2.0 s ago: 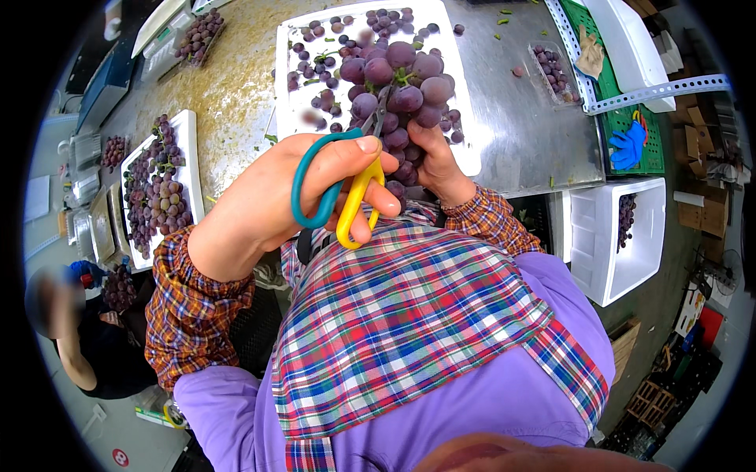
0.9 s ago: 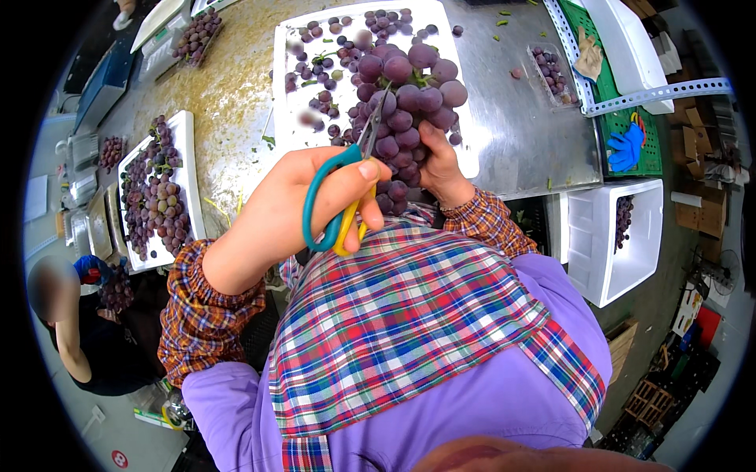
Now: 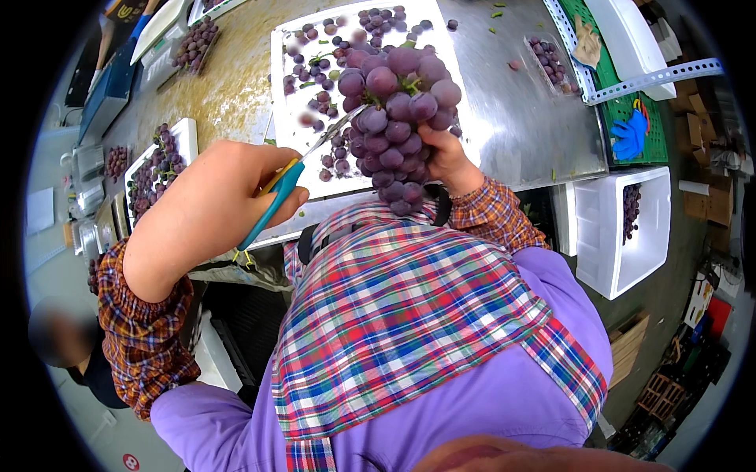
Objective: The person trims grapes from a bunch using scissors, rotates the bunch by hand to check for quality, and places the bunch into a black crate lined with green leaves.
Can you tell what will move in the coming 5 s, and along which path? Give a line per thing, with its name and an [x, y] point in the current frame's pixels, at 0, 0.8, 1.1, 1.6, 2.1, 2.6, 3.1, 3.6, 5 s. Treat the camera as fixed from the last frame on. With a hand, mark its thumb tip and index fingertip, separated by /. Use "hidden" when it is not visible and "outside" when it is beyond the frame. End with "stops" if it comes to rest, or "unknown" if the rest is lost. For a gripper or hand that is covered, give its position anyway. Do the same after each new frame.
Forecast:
bunch of purple grapes: [396, 116] [403, 117] [405, 118] [406, 115] [406, 117] [402, 116] [401, 114] [411, 117] [414, 115]
scissors with teal and yellow handles: [295, 166] [336, 115] [359, 110] [303, 117] [333, 121] [335, 120] [341, 126] [315, 121] [286, 121]
left hand: [296, 197]/[288, 177] [373, 144]/[333, 98] [379, 126]/[346, 83] [316, 128]/[299, 88] [321, 149]/[329, 98] [324, 149]/[330, 102] [336, 149]/[335, 120] [336, 146]/[322, 105] [311, 136]/[288, 101]
right hand: [418, 125]/[384, 100] [427, 113]/[390, 99] [425, 119]/[390, 102] [435, 101]/[394, 97] [436, 95]/[392, 93] [427, 97]/[388, 93] [425, 97]/[386, 93] [437, 103]/[397, 94] [447, 95]/[393, 96]

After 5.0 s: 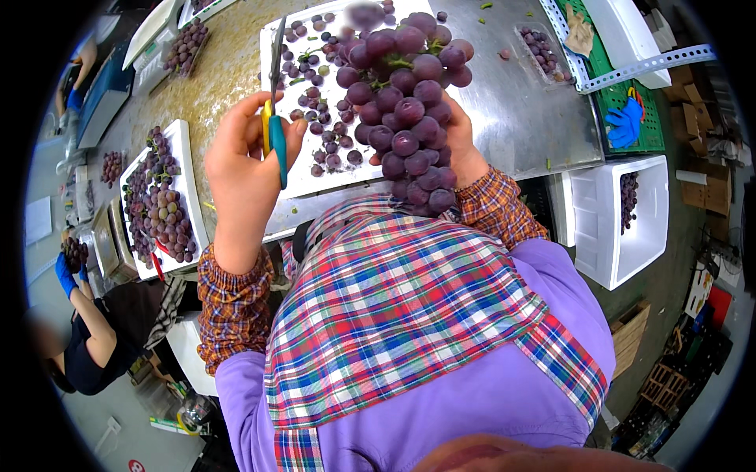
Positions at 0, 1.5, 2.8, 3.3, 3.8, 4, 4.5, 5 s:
bunch of purple grapes: [405, 106] [422, 104] [412, 97] [409, 100] [412, 100] [417, 101] [432, 107] [461, 123]
scissors with teal and yellow handles: [274, 114] [348, 152] [325, 126] [324, 131] [330, 143] [329, 148] [324, 165] [335, 180]
left hand: [299, 128]/[276, 95] [355, 174]/[342, 132] [329, 147]/[320, 123] [333, 153]/[322, 122] [339, 165]/[328, 130] [339, 171]/[328, 133] [331, 189]/[327, 149] [341, 201]/[339, 162]
right hand: [438, 85]/[384, 88] [455, 103]/[405, 88] [441, 75]/[389, 70] [440, 76]/[385, 75] [448, 81]/[394, 77] [445, 84]/[388, 82] [451, 92]/[385, 102] [496, 117]/[434, 102]

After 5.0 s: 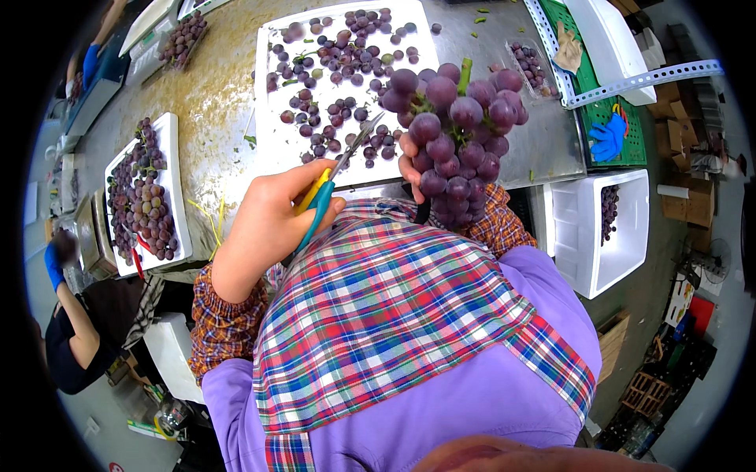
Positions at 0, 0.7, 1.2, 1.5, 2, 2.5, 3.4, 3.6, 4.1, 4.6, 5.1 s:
bunch of purple grapes: [454, 133] [460, 148] [428, 163] [408, 186] [397, 183] [399, 183] [395, 172] [393, 171] [398, 181] [391, 181] [395, 146]
scissors with teal and yellow handles: [327, 183] [341, 204] [301, 207] [286, 180] [316, 179] [320, 194] [320, 201] [314, 200] [308, 194] [287, 192] [290, 201]
left hand: [333, 205]/[333, 165] [352, 226]/[349, 186] [279, 234]/[306, 177] [247, 182]/[300, 131] [277, 187]/[336, 136] [293, 205]/[335, 154] [309, 221]/[313, 194] [309, 221]/[320, 187] [301, 219]/[319, 177] [280, 216]/[301, 175] [292, 229]/[316, 204]
right hand: [488, 129]/[429, 112] [470, 147]/[427, 137] [490, 179]/[457, 131] [452, 169]/[367, 141] [385, 134]/[311, 170] [411, 143]/[359, 147] [405, 123]/[367, 119] [415, 130]/[375, 125] [398, 140]/[376, 140] [397, 162]/[374, 165] [410, 121]/[376, 128]

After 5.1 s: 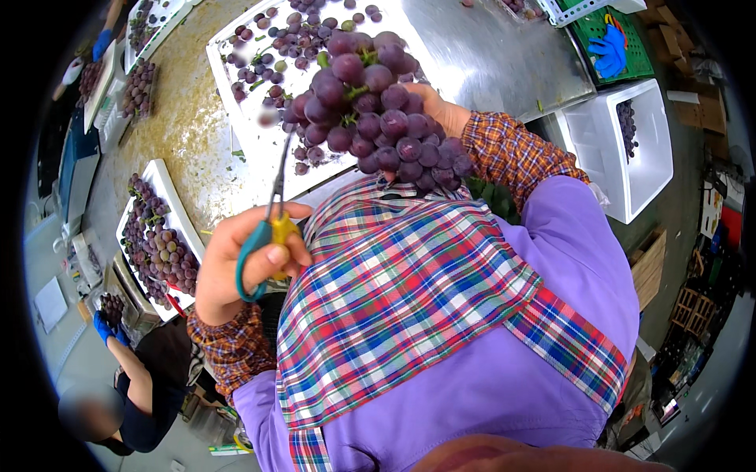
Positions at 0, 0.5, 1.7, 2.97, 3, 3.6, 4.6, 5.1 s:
bunch of purple grapes: [376, 114] [379, 92] [382, 94] [399, 90] [397, 88] [407, 51] [406, 20] [420, 1]
scissors with teal and yellow handles: [274, 219] [318, 191] [324, 201] [329, 194] [327, 194] [337, 193] [354, 194] [331, 175]
left hand: [283, 249]/[303, 210] [330, 210]/[352, 185] [316, 207]/[360, 208] [330, 205]/[371, 199] [329, 206]/[367, 197] [355, 212]/[362, 188] [369, 216]/[357, 176] [327, 201]/[304, 180]
right hand: [382, 85]/[350, 103] [401, 74]/[364, 93] [398, 80]/[347, 108] [412, 84]/[353, 103] [412, 81]/[352, 101] [419, 13]/[343, 25] outside outside

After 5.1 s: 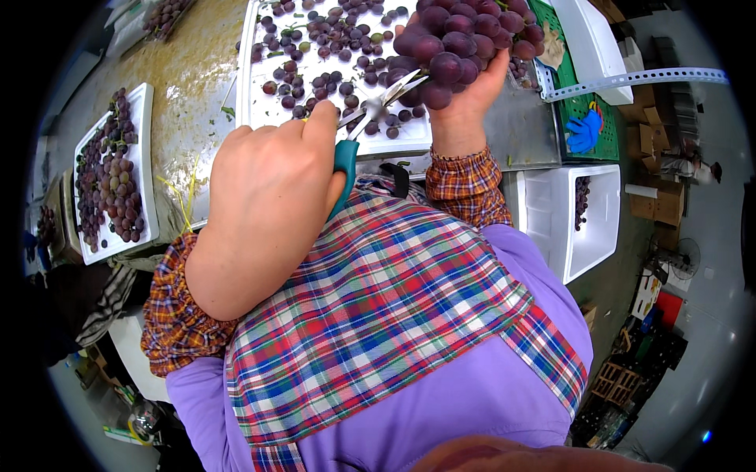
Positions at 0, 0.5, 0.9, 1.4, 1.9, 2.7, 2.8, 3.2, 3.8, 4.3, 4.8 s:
bunch of purple grapes: [461, 40] [479, 45] [487, 44] [498, 39] [540, 63] [551, 75] [551, 75] [546, 74] [538, 66] [537, 64] [517, 63]
scissors with teal and yellow handles: [347, 137] [365, 135] [379, 137] [391, 122] [402, 153] [406, 134] [409, 132] [396, 135] [407, 137] [413, 174] [418, 171]
left hand: [330, 163]/[324, 130] [325, 167]/[319, 144] [350, 168]/[337, 152] [358, 159]/[346, 146] [371, 185]/[375, 143] [362, 169]/[386, 96] [365, 169]/[389, 95] [358, 167]/[378, 103] [377, 163]/[385, 138] [407, 215]/[411, 184] [418, 209]/[425, 177]
right hand: [505, 42]/[479, 17] [533, 53]/[506, 19] [544, 58]/[518, 17] [558, 58]/[530, 8] [595, 93]/[581, 34] [599, 92]/[580, 36] [600, 103]/[591, 46] [600, 103]/[576, 33] [584, 100]/[572, 40] [586, 89]/[559, 31] [560, 76]/[529, 23]

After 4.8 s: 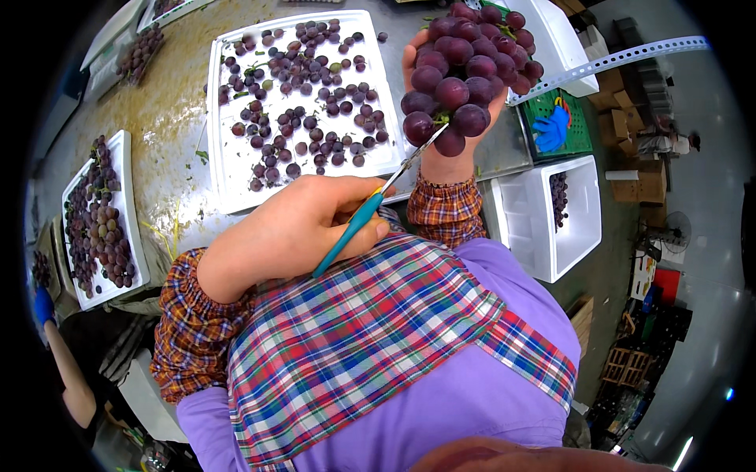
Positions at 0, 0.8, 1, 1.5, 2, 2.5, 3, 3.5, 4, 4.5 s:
bunch of purple grapes: [467, 73] [452, 70] [450, 70] [453, 68] [447, 79] [439, 86] [424, 92] [421, 85] [417, 88] [399, 96]
scissors with teal and yellow handles: [378, 196] [374, 196] [373, 197] [354, 226] [282, 188] [285, 195] [295, 215] [291, 209] [289, 210] [280, 208]
left hand: [381, 233]/[387, 201] [382, 225]/[387, 212] [383, 223]/[382, 220] [362, 250]/[369, 231] [304, 210]/[310, 172] [300, 220]/[307, 180] [302, 234]/[307, 193] [301, 234]/[304, 190] [301, 233]/[304, 191] [294, 230]/[297, 188]
right hand: [511, 78]/[472, 31] [499, 69]/[449, 26] [494, 72]/[448, 27] [494, 70]/[456, 23] [494, 73]/[435, 33] [479, 79]/[419, 49] [463, 75]/[407, 47] [471, 74]/[406, 37] [468, 76]/[415, 37] [428, 80]/[371, 68]

